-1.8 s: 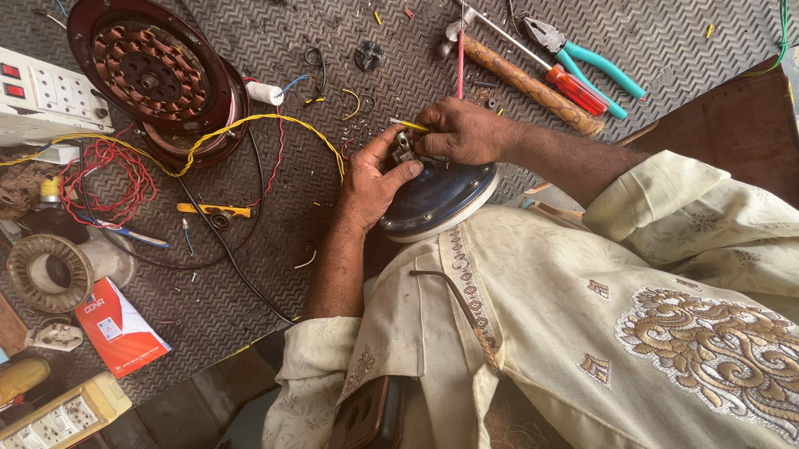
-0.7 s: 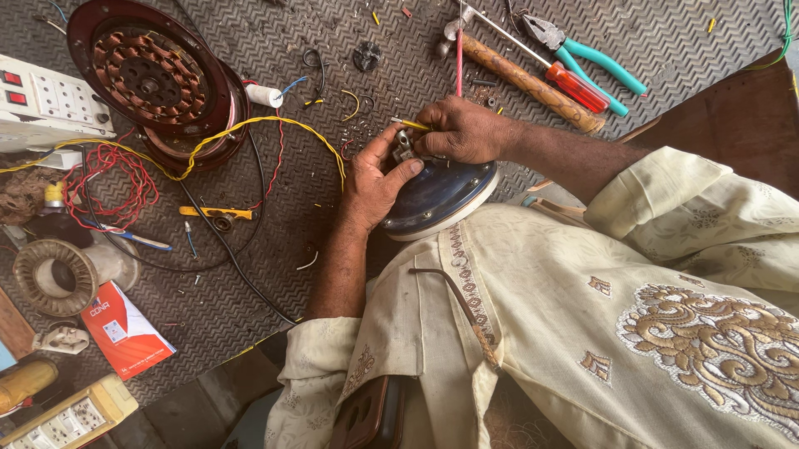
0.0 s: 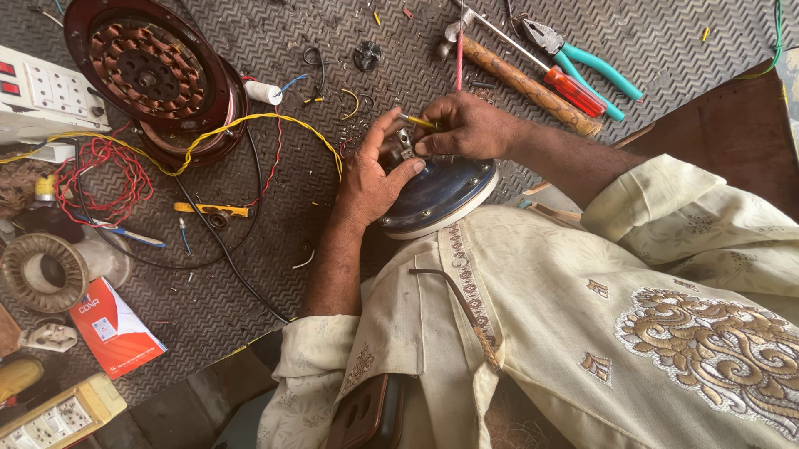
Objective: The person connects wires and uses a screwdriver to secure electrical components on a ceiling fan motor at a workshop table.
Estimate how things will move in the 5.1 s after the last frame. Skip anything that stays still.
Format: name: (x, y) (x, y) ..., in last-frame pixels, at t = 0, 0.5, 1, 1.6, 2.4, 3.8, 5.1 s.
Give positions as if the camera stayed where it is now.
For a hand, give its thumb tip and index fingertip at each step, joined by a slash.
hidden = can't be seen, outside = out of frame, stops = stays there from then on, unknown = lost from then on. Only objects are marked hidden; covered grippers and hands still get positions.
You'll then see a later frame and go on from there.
small yellow screwdriver: (424, 123) (463, 80) (471, 135) (456, 146) (456, 148) (455, 150) (429, 149)
left hand: (421, 164)/(402, 116) (422, 171)/(423, 119) (429, 172)/(433, 135) (430, 169)/(434, 142) (431, 170)/(434, 141) (429, 169)/(430, 138) (430, 167)/(426, 135)
right hand: (420, 149)/(416, 145) (484, 99)/(477, 70) (485, 140)/(492, 116) (471, 155)/(473, 142) (476, 152)/(478, 147) (492, 157)/(483, 159) (432, 168)/(424, 122)

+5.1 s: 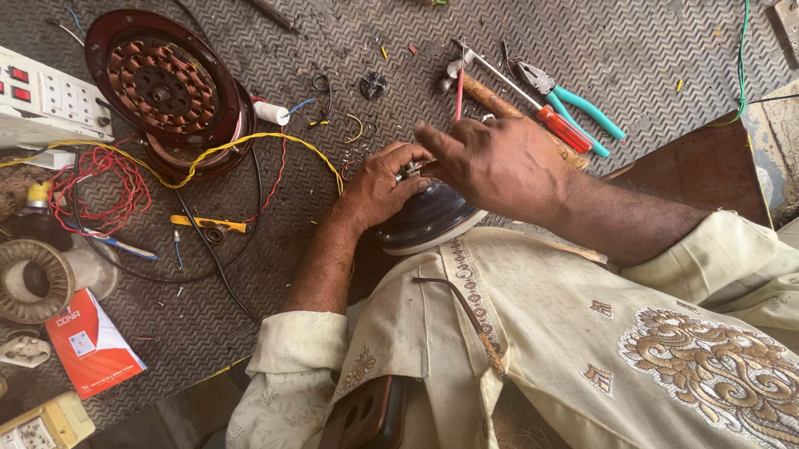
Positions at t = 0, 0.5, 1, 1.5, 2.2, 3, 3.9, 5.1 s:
small yellow screwdriver: (431, 163) (429, 162) (438, 157) (444, 166) (450, 173) (432, 166) (454, 177) (430, 167)
right hand: (433, 181)/(427, 139) (438, 172)/(426, 141) (443, 174)/(428, 125) (460, 183)/(446, 166) (489, 192)/(457, 184) (459, 173)/(439, 159) (494, 196)/(463, 190) (450, 174)/(434, 156)

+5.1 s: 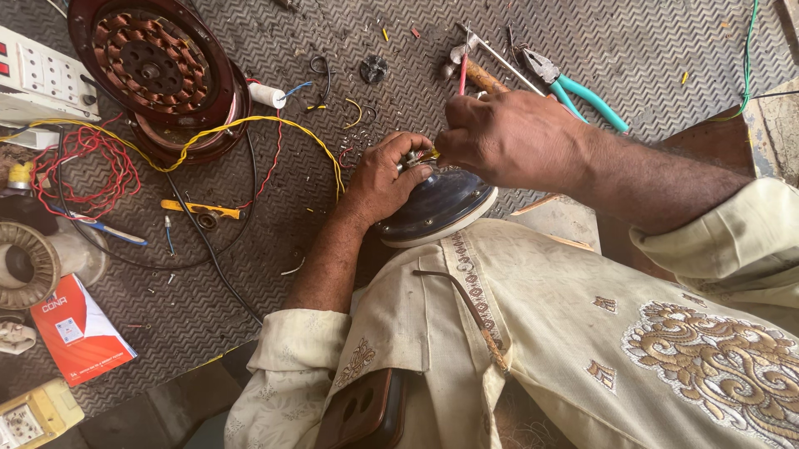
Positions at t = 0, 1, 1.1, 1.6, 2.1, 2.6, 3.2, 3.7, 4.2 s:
small yellow screwdriver: (433, 153) (440, 149) (439, 146) (431, 154) (459, 147) (455, 157) (457, 160) (452, 157) (434, 155)
right hand: (453, 161)/(437, 143) (439, 158)/(449, 134) (442, 151)/(444, 131) (445, 161)/(439, 143) (475, 162)/(471, 141) (470, 178)/(468, 152) (470, 177)/(475, 153) (463, 174)/(470, 154) (450, 173)/(447, 148)

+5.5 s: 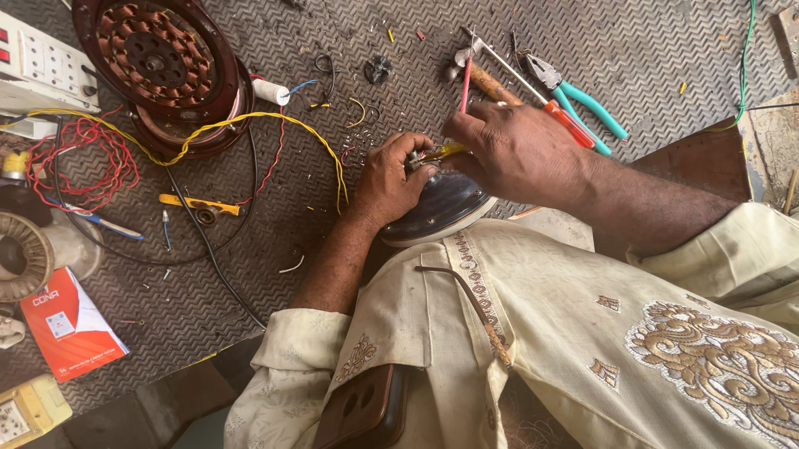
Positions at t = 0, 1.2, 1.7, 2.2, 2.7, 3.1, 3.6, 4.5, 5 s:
small yellow screwdriver: (449, 150) (459, 148) (456, 157) (456, 157) (444, 155) (442, 153) (436, 155) (460, 160) (459, 169)
left hand: (431, 170)/(427, 146) (431, 164)/(426, 143) (429, 164)/(425, 143) (428, 163)/(425, 144) (430, 165)/(424, 144) (430, 166)/(424, 145) (430, 166)/(424, 145) (424, 172)/(406, 136) (427, 171)/(405, 137)
right hand: (445, 163)/(462, 142) (476, 161)/(473, 140) (470, 176)/(466, 151) (469, 178)/(467, 152) (466, 170)/(456, 152) (449, 170)/(453, 142) (449, 166)/(449, 148) (474, 174)/(471, 155) (480, 191)/(466, 177)

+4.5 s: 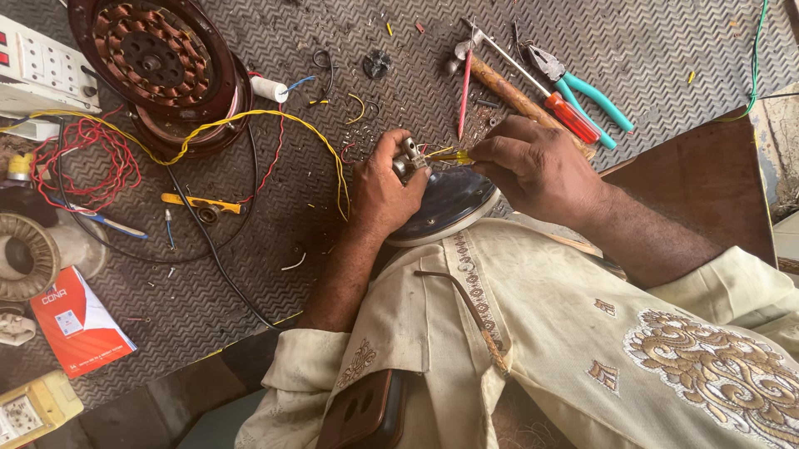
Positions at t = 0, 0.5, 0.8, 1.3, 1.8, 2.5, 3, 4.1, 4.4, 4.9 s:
small yellow screwdriver: (462, 158) (461, 168) (461, 174) (459, 173) (456, 179) (453, 179) (454, 179) (453, 158) (547, 70) (486, 132)
right hand: (477, 172)/(473, 153) (482, 190)/(468, 176) (484, 196)/(465, 183) (485, 199)/(464, 184) (483, 212)/(459, 192) (477, 210)/(461, 185) (477, 210)/(452, 190) (476, 171)/(466, 160) (554, 77)/(546, 62) (466, 164)/(460, 152)

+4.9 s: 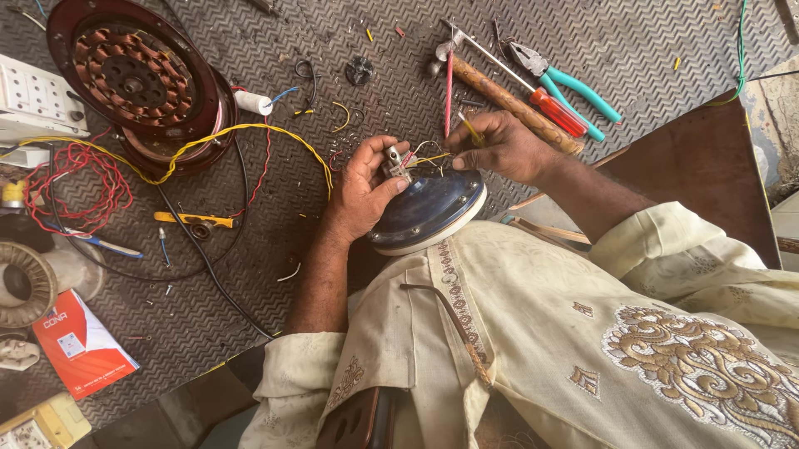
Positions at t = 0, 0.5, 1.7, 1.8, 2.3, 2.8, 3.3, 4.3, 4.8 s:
small yellow screwdriver: (473, 132) (416, 107) (414, 149) (415, 149) (414, 148) (413, 149) (408, 147) stops
left hand: (402, 182)/(396, 142) (391, 139)/(385, 127) (396, 181)/(390, 161) stops
right hand: (455, 165)/(448, 153) (404, 143)/(406, 130) (415, 166)/(416, 152) (416, 164)/(415, 150) (413, 164)/(415, 150) (413, 162)/(415, 149) (410, 162)/(416, 150) (412, 166)/(416, 155) (413, 168)/(414, 156)

